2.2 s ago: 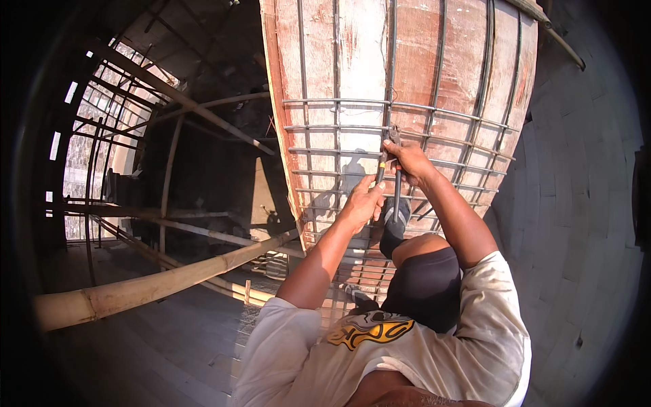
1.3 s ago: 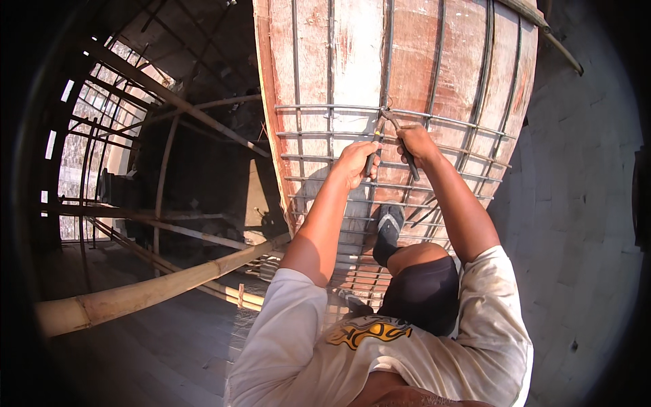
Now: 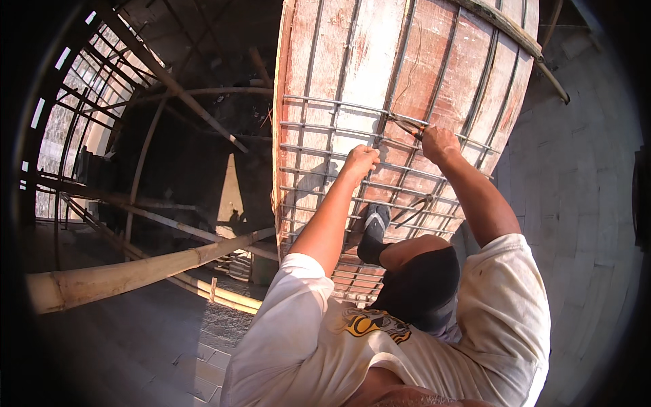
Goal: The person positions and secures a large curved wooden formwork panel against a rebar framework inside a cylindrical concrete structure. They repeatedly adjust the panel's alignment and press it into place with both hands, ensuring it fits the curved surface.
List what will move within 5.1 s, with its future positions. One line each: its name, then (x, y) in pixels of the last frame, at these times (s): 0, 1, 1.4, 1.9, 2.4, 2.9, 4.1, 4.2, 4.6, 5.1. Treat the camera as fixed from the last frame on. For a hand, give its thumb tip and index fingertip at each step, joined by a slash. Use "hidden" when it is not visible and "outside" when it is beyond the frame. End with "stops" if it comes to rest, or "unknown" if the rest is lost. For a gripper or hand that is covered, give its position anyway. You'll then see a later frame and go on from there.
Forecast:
black pincers with orange bands: (412, 126) (411, 141) (409, 134) (408, 141) (414, 134) (420, 141) (419, 142) (421, 142) (420, 147) (393, 152)
left hand: (378, 153)/(375, 154) (412, 141)/(414, 136) (406, 141)/(389, 132) (398, 144)/(388, 132) (412, 137)/(415, 130) (417, 136)/(421, 133) (423, 145)/(425, 131) (423, 150)/(420, 131) (415, 144)/(423, 128) (385, 146)/(383, 142)
right hand: (426, 139)/(428, 141) (414, 155)/(428, 152) (423, 148)/(429, 146) (415, 153)/(418, 165) (412, 153)/(422, 144) (425, 147)/(431, 144) (422, 162)/(430, 154) (423, 158)/(431, 162) (425, 163)/(433, 157) (389, 192)/(389, 190)

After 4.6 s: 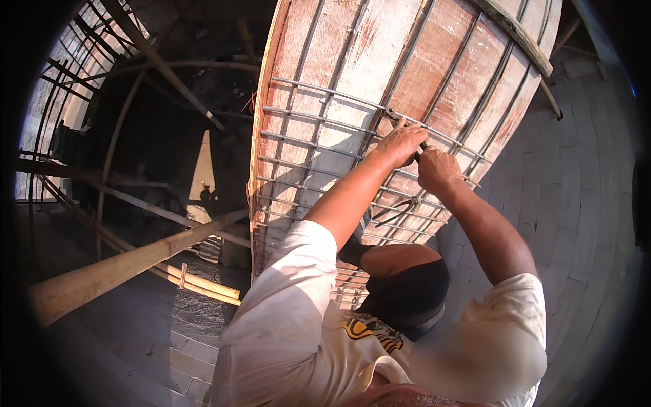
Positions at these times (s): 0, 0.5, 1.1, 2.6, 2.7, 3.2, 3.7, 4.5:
black pincers with orange bands: (419, 150) (388, 149) (423, 158) (412, 127) stops
thin tie wire: hidden hidden hidden (286, 324) (287, 338) (290, 332) (331, 318) (364, 304)
left hand: (413, 144)/(424, 129) (378, 140)/(376, 136) (325, 147)/(328, 151) (240, 323)/(236, 303) (238, 330)/(238, 315) (257, 322)/(262, 324) (229, 288)/(230, 286) (349, 298)/(348, 292)
right hand: (422, 167)/(430, 161) (380, 193)/(377, 189) (430, 145)/(421, 149) (325, 337)/(331, 322) (327, 355)/(333, 345) (328, 350)/(325, 342) (417, 302)/(414, 293) (378, 313)/(376, 307)

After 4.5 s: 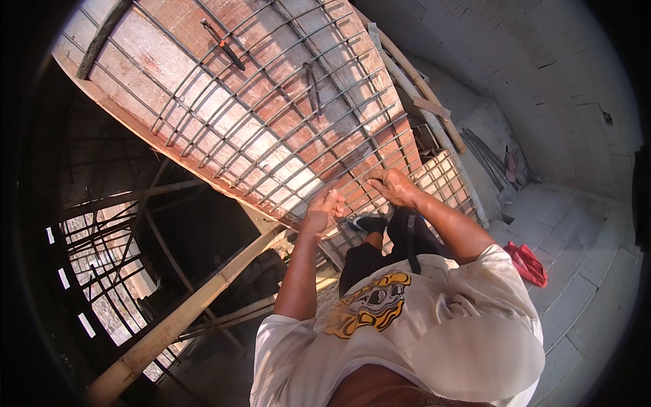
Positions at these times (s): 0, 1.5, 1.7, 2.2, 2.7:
left hand: (326, 189)/(330, 185) (356, 266)/(354, 266) (364, 274)/(362, 274) (346, 270)/(346, 269) (344, 239)/(342, 236)
right hand: (373, 180)/(370, 175) (325, 124)/(313, 117) (331, 134)/(325, 131) (415, 194)/(416, 184) (485, 294)/(483, 295)

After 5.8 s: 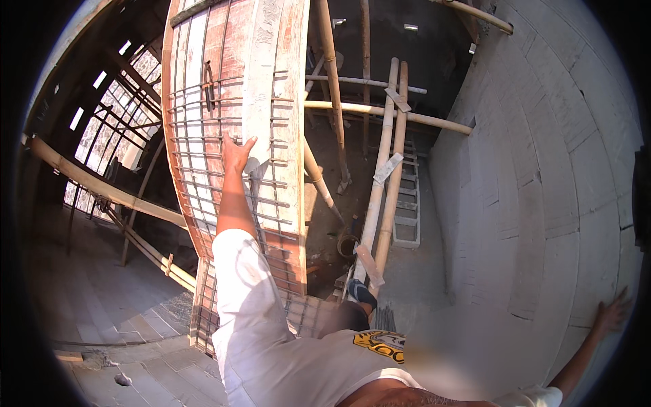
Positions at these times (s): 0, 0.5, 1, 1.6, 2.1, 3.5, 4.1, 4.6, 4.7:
long pale wooden formwork board: (261, 71) (265, 51) (296, 35) (298, 52) (298, 54) (302, 21) (302, 8) (305, 1) outside
left hand: (253, 140)/(226, 133) (261, 135)/(256, 135) (292, 232)/(287, 233) (307, 268)/(301, 265) (309, 258)/(302, 255) (303, 143)/(289, 142) (298, 145)/(292, 145) (301, 139)/(294, 141) (292, 135)/(285, 135)

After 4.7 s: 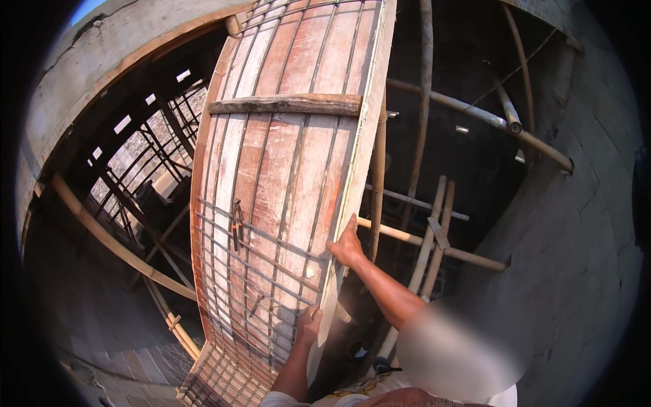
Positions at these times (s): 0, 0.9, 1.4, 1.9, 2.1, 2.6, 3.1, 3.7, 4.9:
long pale wooden formwork board: (362, 163) (349, 233) (347, 240) (357, 223) (358, 191) (366, 167) (363, 157) (359, 176) (355, 211)
left hand: (320, 313)/(313, 306) (305, 301)/(302, 302) (307, 303)/(302, 302) (309, 305)/(303, 303) (307, 304)/(303, 303) (306, 305)/(301, 302) (302, 307)/(298, 306) (301, 303)/(297, 304) (306, 304)/(301, 302)
right hand: (328, 243)/(358, 215) (335, 237)/(354, 213) (336, 237)/(344, 215) (337, 242)/(364, 213) (333, 242)/(361, 213) (331, 243)/(361, 216) (328, 249)/(357, 223) (330, 242)/(358, 215) (333, 242)/(362, 214)

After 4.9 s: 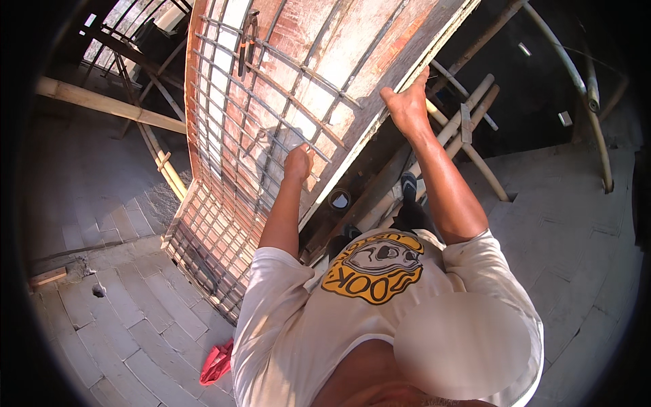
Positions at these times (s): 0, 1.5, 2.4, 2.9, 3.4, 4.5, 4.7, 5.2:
long pale wooden formwork board: (422, 63) (445, 13) (459, 4) (456, 7) (454, 20) stops
left hand: (313, 152)/(308, 148) (357, 146)/(335, 140) (357, 144)/(335, 140) (354, 147)/(341, 144) (360, 152)/(346, 149) stops
right hand: (381, 88)/(426, 70) (371, 87)/(420, 69) outside outside outside outside stops

